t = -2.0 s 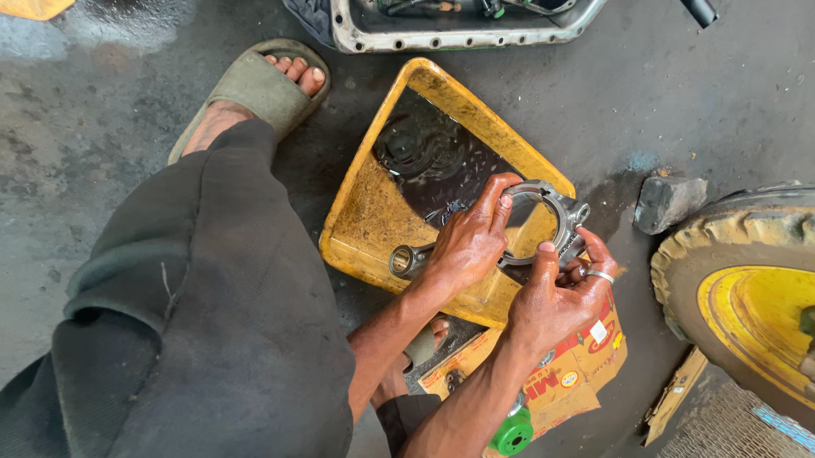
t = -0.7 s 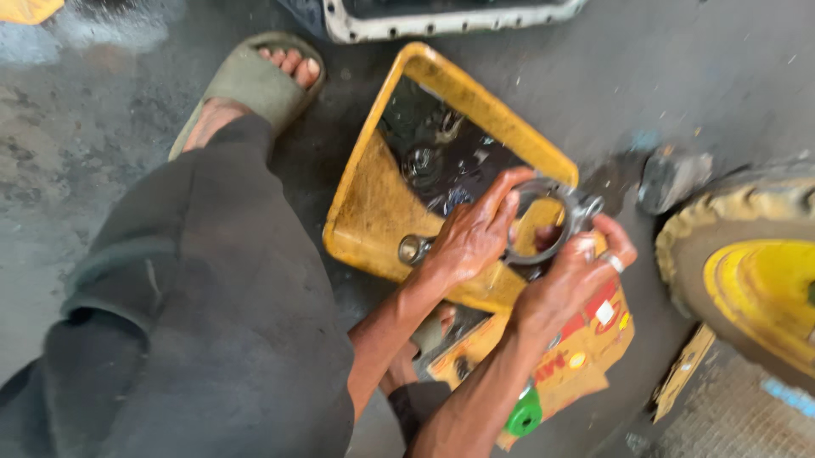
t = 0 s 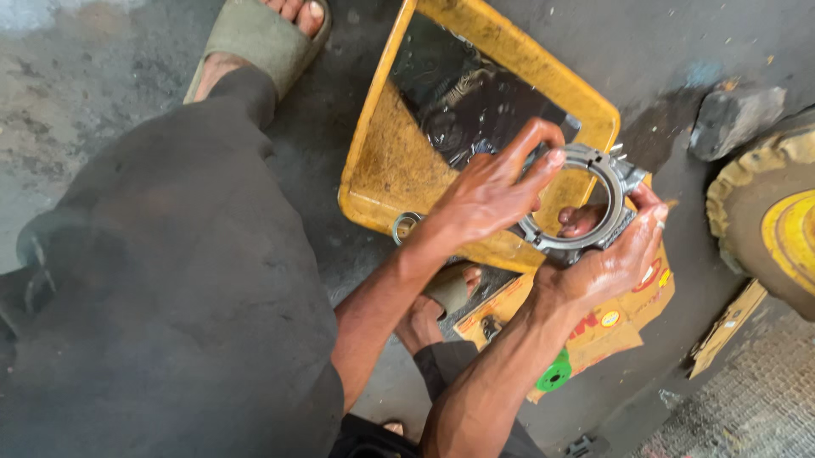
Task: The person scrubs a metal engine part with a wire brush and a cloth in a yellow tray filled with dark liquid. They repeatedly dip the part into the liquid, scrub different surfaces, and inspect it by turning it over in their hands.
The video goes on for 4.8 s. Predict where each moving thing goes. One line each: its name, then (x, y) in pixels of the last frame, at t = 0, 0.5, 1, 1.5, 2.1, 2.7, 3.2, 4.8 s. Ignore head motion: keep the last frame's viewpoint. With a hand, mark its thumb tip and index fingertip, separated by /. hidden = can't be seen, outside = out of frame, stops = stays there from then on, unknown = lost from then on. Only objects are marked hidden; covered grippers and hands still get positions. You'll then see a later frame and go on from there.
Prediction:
steel connecting rod: (490, 214) (480, 204) (484, 197) (489, 204) (485, 214) (475, 215) (476, 211) hidden
semicircular steel rod cap: (619, 204) (611, 198) (603, 191) (604, 190) (584, 223) (576, 229) (570, 220) (437, 143)
left hand: (550, 155)/(548, 154) (560, 146)/(544, 151) (548, 136)/(539, 127) (549, 148)/(542, 153) (549, 161)/(538, 167) (545, 169)/(532, 177) (539, 160)/(530, 177) (434, 131)/(438, 123)
right hand: (665, 214)/(628, 189) (650, 220)/(628, 193) (650, 209)/(613, 176) (754, 166)/(720, 115) (699, 193)/(612, 145) (698, 215)/(594, 187) (694, 221)/(606, 156) (472, 94)/(470, 90)

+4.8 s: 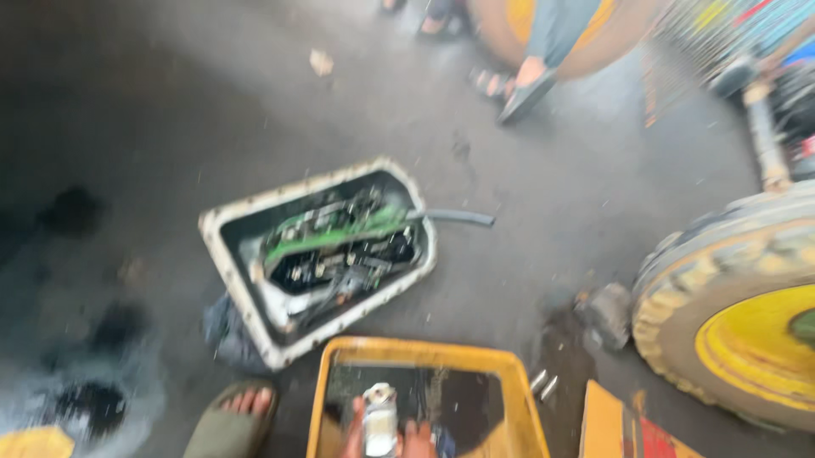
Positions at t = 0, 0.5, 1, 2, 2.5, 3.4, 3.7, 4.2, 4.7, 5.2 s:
steel connecting rod: hidden hidden hidden outside outside outside outside outside outside (405, 457)
semicircular steel rod cap: (379, 422) (369, 414) (356, 404) (392, 422) (401, 426) (384, 429) (372, 424) (379, 426) (404, 423) (426, 415)
dark steel bolt: hidden hidden hidden (467, 393) (471, 399) (490, 398) (465, 402) (472, 393) (460, 381) (445, 372)
right hand: (392, 372)/(392, 369) (398, 383)/(397, 381) (414, 407)/(410, 402) (465, 392)/(471, 386) (481, 398)/(488, 395) (495, 401)/(500, 404) (465, 395)/(469, 392) (476, 394)/(479, 387) (460, 377)/(465, 377) (445, 368)/(449, 367)

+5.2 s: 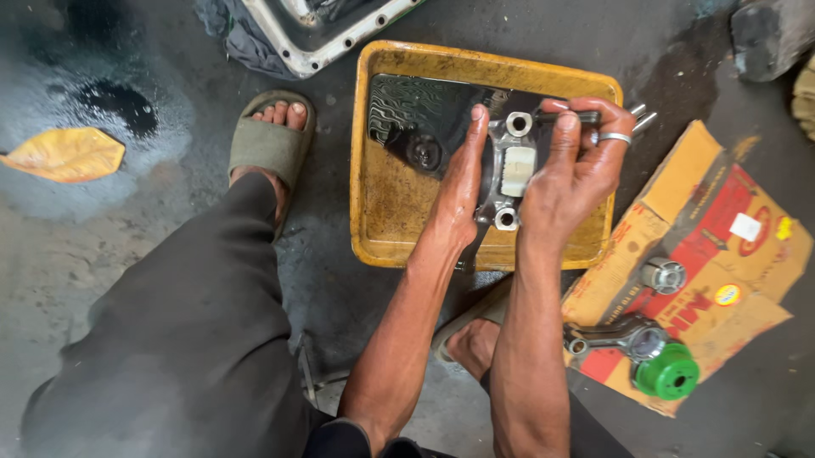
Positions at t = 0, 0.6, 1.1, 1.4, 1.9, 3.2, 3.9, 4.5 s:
steel connecting rod: (480, 210) (488, 198) (498, 273) (493, 267) (484, 254) (465, 224) (453, 208) (441, 208)
semicircular steel rod cap: (514, 172) (540, 190) (529, 261) (536, 218) (549, 236) (537, 179) (522, 175) (517, 171)
dark steel bolt: (567, 117) (564, 159) (568, 201) (569, 220) (581, 203) (550, 230) (560, 230) (560, 225)
left hand: (473, 115)/(497, 119) (489, 115)/(517, 151) (494, 198)/(512, 200) (517, 192)/(519, 162) (512, 171)/(526, 196) (467, 132)/(494, 151) (459, 137)/(476, 138) (466, 141)/(472, 133)
right hand: (569, 111)/(574, 111) (594, 162)/(604, 137) (604, 228)/(599, 205) (594, 223)/(592, 209) (619, 217)/(610, 196) (546, 242)/(568, 220) (568, 212)/(576, 239) (551, 229)/(575, 232)

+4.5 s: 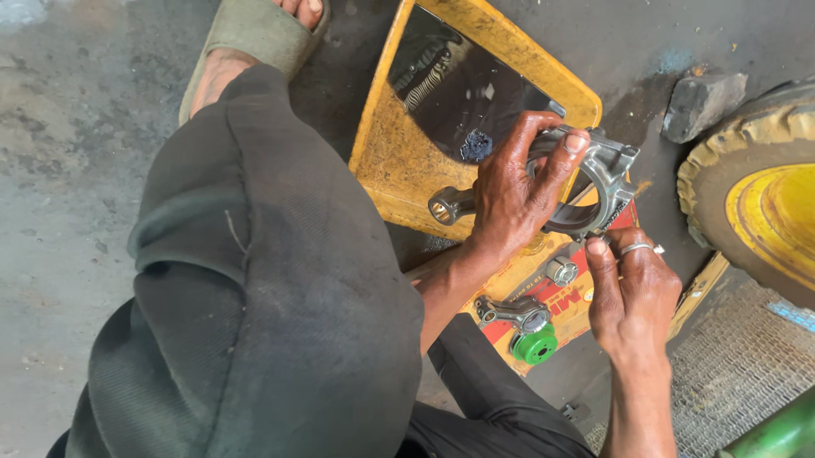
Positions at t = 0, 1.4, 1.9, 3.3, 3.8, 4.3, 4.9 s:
steel connecting rod: (507, 193) (526, 205) (524, 205) (515, 211) (519, 214) (520, 207) (521, 202)
semicircular steel rod cap: (613, 186) (648, 210) (648, 211) (636, 214) (634, 209) (636, 217) (619, 231)
dark steel bolt: (599, 238) (613, 269) hidden hidden hidden (627, 262) (630, 249)
left hand: (582, 140)/(561, 126) (645, 183)/(601, 155) (647, 182)/(600, 153) (612, 159)/(602, 154) (605, 153)/(598, 154) (597, 143)/(594, 145) (582, 130)/(584, 138)
right hand: (593, 240)/(606, 246) (762, 236)/(678, 197) (753, 226)/(669, 208) (734, 197)/(650, 190) (623, 227)/(653, 188) (646, 209)/(662, 203) (649, 235)/(668, 225)

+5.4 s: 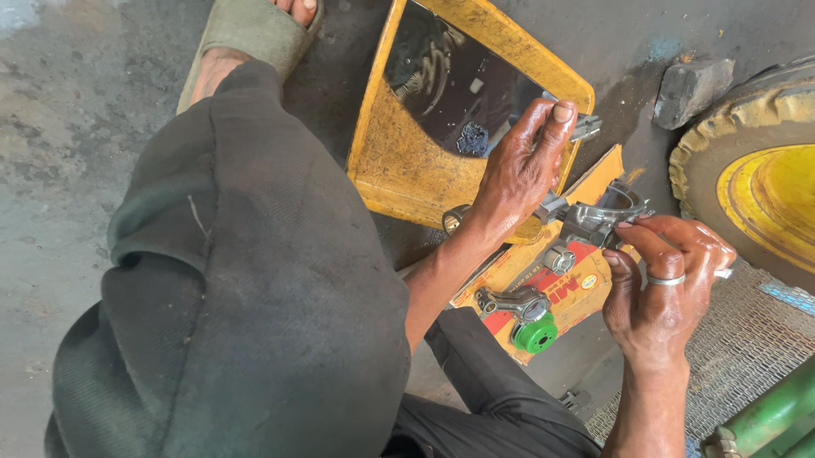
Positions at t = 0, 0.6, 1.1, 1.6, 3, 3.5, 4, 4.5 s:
steel connecting rod: (516, 191) (513, 188) (513, 192) (512, 192) (512, 199) (510, 201) (511, 210) (502, 216)
semicircular steel rod cap: (605, 219) (572, 248) (578, 228) (585, 241) (588, 231) (571, 232) (575, 229) (582, 235)
dark steel bolt: (613, 238) (599, 233) (609, 237) (612, 226) (617, 238) (597, 235) (607, 232) (597, 214)
left hand: (569, 107)/(575, 134) (563, 104)/(570, 131) (563, 108)/(562, 135) (556, 103)/(557, 144) (560, 121)/(553, 161) (533, 113)/(548, 152) (518, 115)/(545, 148) (501, 123)/(521, 168)
right hand: (606, 241)/(630, 237) (606, 229)/(619, 239) (588, 234)/(617, 225) (609, 221)/(622, 221) (601, 244)/(626, 240) (584, 237)/(611, 235) (591, 237)/(604, 232) (595, 218)/(601, 204)

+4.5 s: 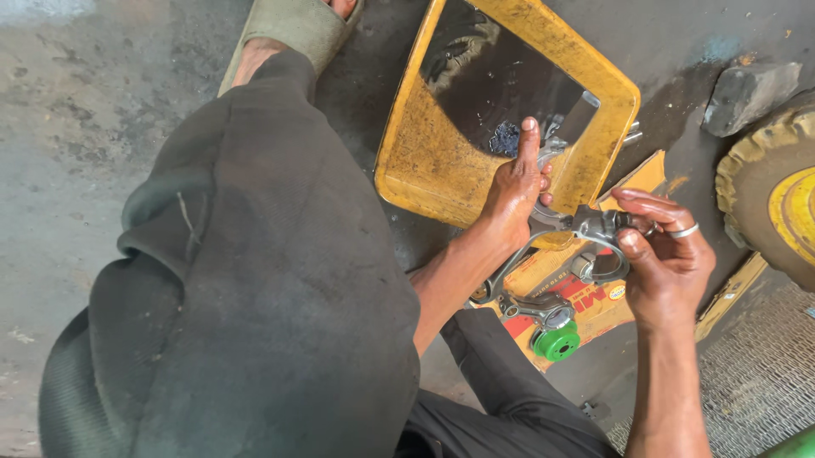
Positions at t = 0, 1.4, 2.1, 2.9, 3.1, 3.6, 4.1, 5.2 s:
dark steel bolt: (627, 221) (612, 214) (608, 213) stops
left hand: (529, 122)/(548, 170) (524, 126)/(533, 175) (519, 125)/(531, 171) (522, 124)/(528, 171) (521, 123)/(529, 166) (537, 118)/(536, 159) (540, 115)/(542, 156) (538, 112)/(541, 154)
right hand: (624, 226)/(631, 212) (612, 209)/(626, 206) (601, 213)/(617, 200) (603, 203)/(614, 204) (605, 212)/(619, 197) (615, 204)/(622, 205) (621, 198)/(627, 207) (614, 201)/(626, 202)

